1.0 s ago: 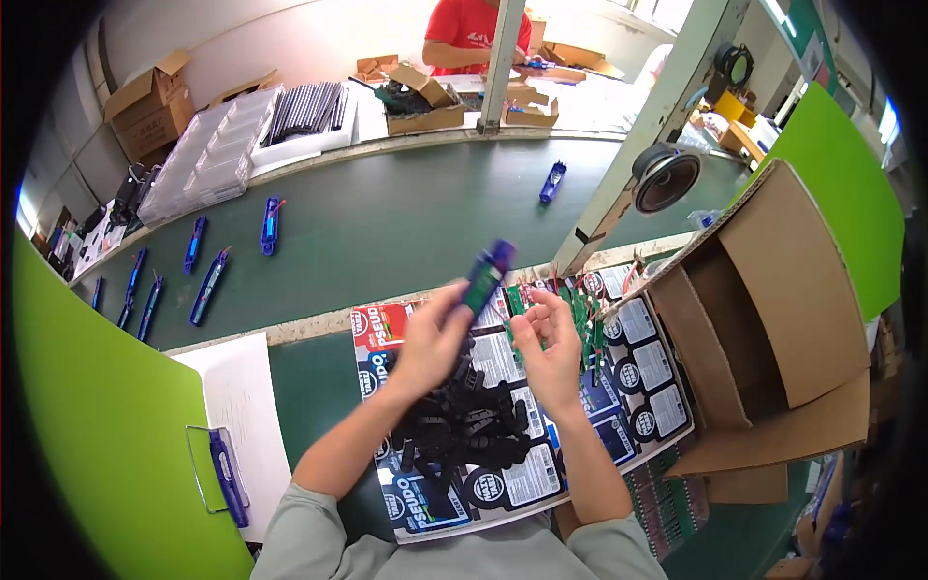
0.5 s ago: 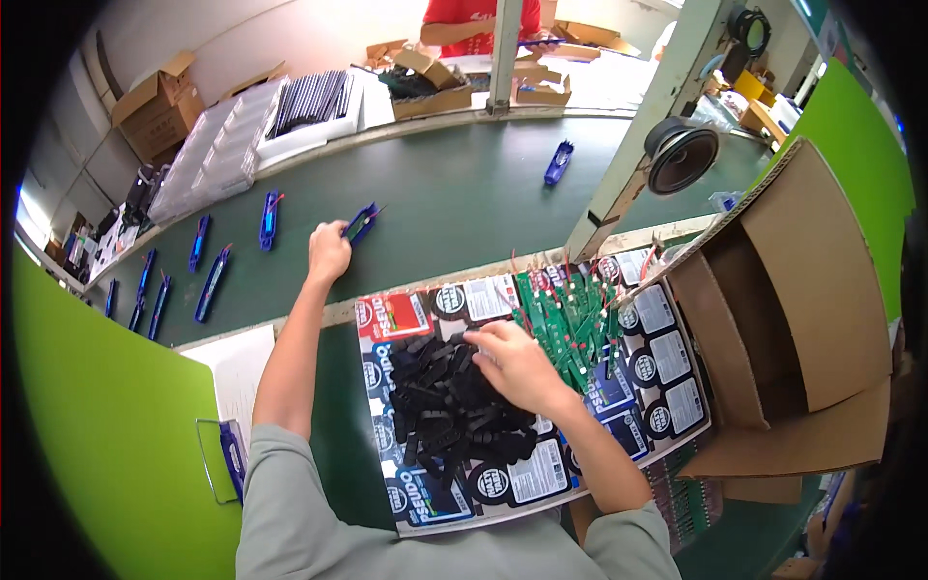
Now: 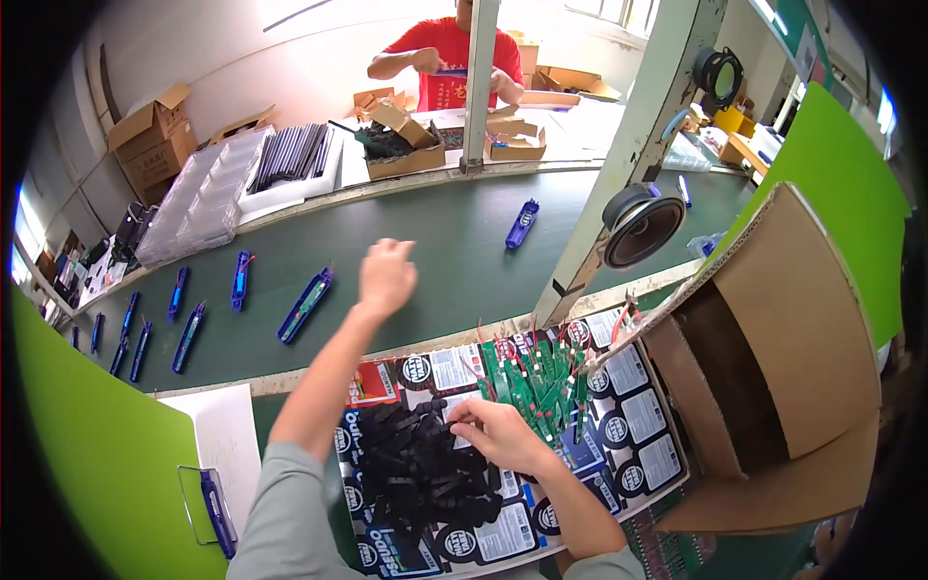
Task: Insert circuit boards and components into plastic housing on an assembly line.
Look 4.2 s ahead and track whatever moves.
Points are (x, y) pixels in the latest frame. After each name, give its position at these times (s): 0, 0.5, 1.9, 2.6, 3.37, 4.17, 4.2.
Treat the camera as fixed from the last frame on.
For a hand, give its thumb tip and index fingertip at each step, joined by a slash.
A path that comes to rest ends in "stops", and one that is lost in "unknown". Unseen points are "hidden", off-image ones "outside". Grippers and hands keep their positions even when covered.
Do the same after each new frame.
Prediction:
blue plastic housing: (522, 225) (516, 249) (487, 413) (444, 392) (458, 400) (451, 409) (452, 410)
small black plastic insert: hidden (467, 415) hidden (456, 369) (481, 381) (488, 383) (488, 383)
green circuit board with wires: hidden hidden hidden hidden (579, 390) (476, 418) (476, 418)
left hand: (408, 267)/(408, 245) (506, 276)/(494, 266) (482, 401)/(482, 388) (443, 385)/(445, 365) (464, 400)/(471, 384) (455, 397)/(477, 384) (455, 397)/(477, 384)
right hand: (454, 429)/(454, 418) (483, 414)/(476, 408) (520, 388)/(560, 355) (550, 383)/(573, 376) (574, 389)/(580, 366) (492, 413)/(504, 387) (491, 413)/(503, 387)

